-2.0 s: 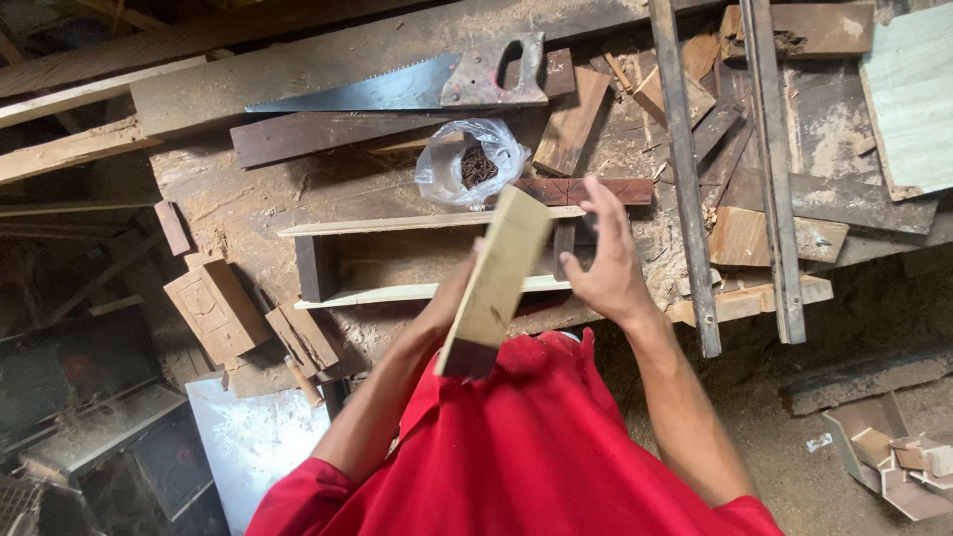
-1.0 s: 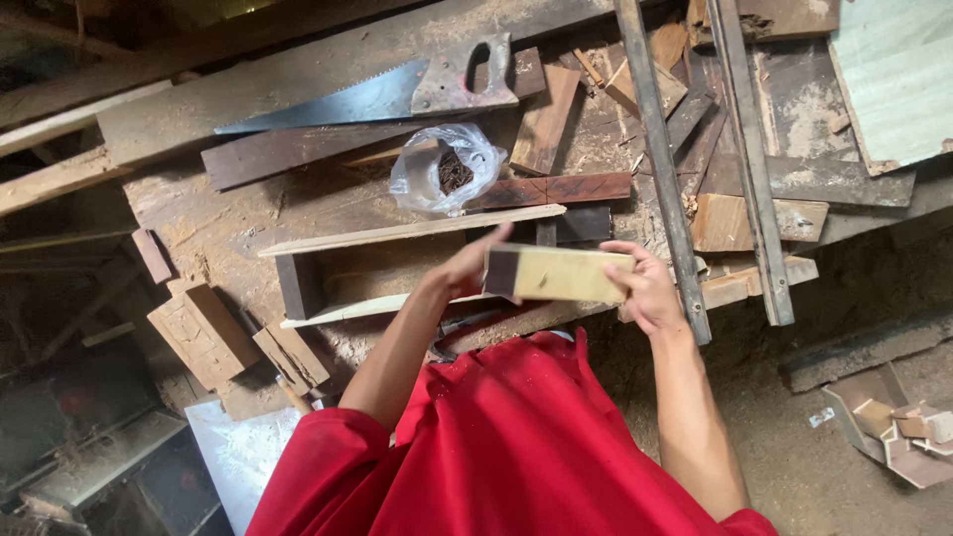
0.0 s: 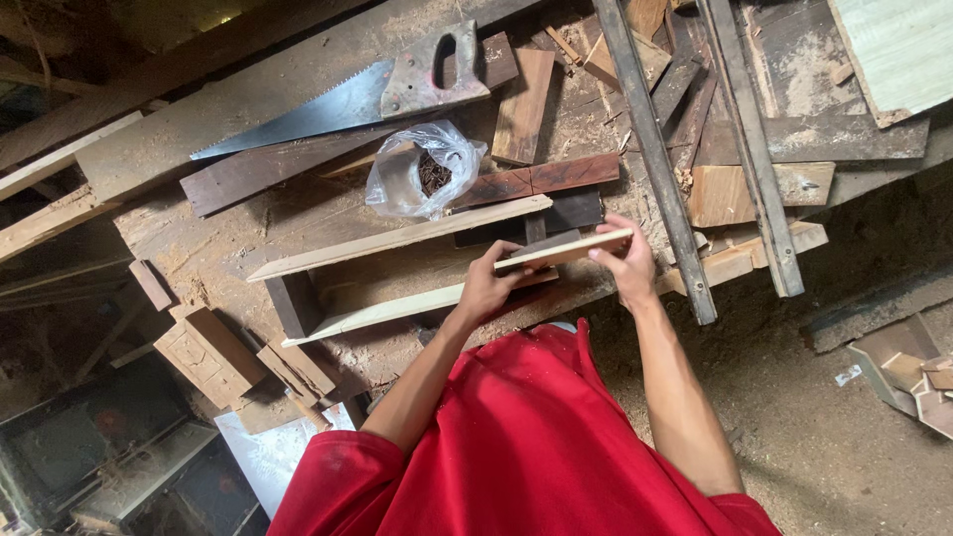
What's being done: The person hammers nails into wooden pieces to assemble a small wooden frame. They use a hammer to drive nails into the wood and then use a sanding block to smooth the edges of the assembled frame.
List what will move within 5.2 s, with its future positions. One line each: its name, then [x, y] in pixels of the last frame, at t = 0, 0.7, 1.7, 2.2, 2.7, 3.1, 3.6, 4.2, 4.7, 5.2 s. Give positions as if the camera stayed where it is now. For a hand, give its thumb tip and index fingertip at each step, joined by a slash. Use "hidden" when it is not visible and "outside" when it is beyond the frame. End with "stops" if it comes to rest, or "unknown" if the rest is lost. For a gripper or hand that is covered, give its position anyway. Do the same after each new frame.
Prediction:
left hand: [531, 268]/[520, 248] [534, 269]/[523, 240] [527, 272]/[520, 245] [527, 288]/[525, 273] [534, 290]/[501, 236] [532, 258]/[522, 254] [534, 263]/[517, 255] [533, 263]/[537, 258] [533, 261]/[520, 262] [534, 264]/[532, 266]
right hand: [592, 253]/[608, 218] [595, 262]/[603, 241] [593, 266]/[605, 250] [615, 261]/[631, 233] [588, 291]/[582, 259] [582, 254]/[583, 208] [599, 258]/[630, 224] [612, 264]/[639, 234] [617, 252]/[620, 245] [574, 272]/[585, 276]

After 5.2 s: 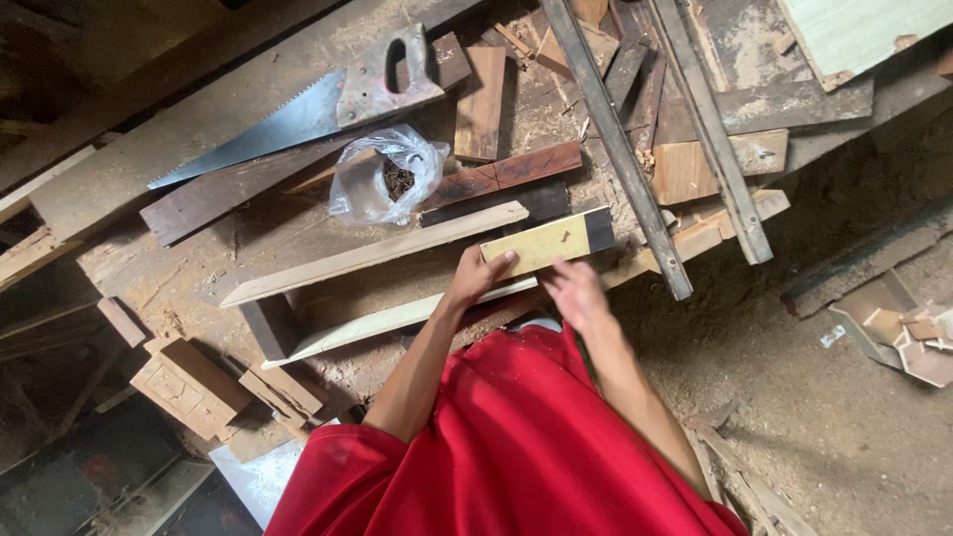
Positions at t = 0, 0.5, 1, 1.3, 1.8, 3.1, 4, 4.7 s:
short yellow wooden piece with dark end: [548, 243] [581, 251] [586, 261] [587, 258] [557, 236] [565, 283] [542, 244] [515, 257]
long wooden frame: [383, 287] [396, 315] [407, 323] [403, 321] [394, 274] [398, 292] [376, 283] [364, 294]
black wooden block: [518, 203] [518, 203] [518, 203] [518, 203] [518, 203] [471, 216] [500, 182] [526, 181]
reddish-brown wooden strip: [503, 174] [503, 174] [503, 174] [503, 174] [503, 174] [514, 168] [530, 139] [537, 137]
left hand: [514, 253]/[513, 256] [501, 271]/[513, 246] [533, 315]/[530, 288] [527, 302]/[529, 279] [515, 255]/[495, 271] [529, 284]/[521, 274] [505, 253]/[495, 249] [502, 254]/[484, 244]
right hand: [555, 257]/[568, 261] [554, 264]/[549, 247] [555, 308]/[550, 246] [556, 303]/[553, 254] [535, 268]/[539, 254] [523, 232]/[476, 187] [534, 182]/[531, 156] [392, 185]/[391, 182]

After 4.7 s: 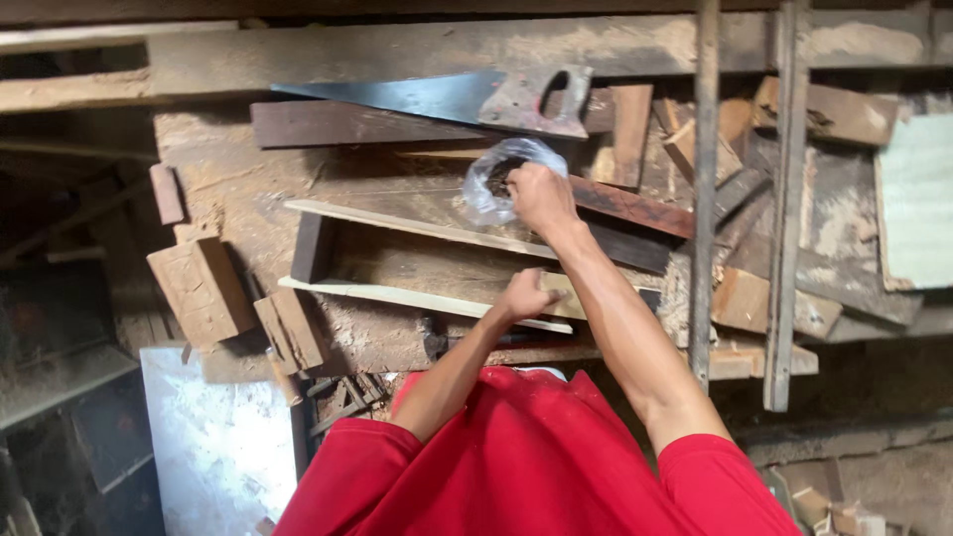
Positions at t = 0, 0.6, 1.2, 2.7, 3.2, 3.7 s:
short yellow wooden piece with dark end: [573, 298] [575, 295] [578, 295] [624, 303] [625, 300] [620, 307]
long wooden frame: [429, 268] [419, 262] [422, 263] [460, 271] stops
clear plastic bag of nails: [506, 179] [512, 181] [512, 182] [540, 185] stops
left hand: [566, 291]/[546, 274] [564, 291]/[557, 284] [560, 290]/[556, 279] [578, 304]/[598, 290] [586, 304]/[593, 296] [587, 303]/[587, 298]
right hand: [512, 185]/[511, 182] [520, 175]/[519, 174] [537, 154]/[539, 152] [591, 301]/[599, 296] [599, 304]/[615, 289] [519, 352]/[522, 341]

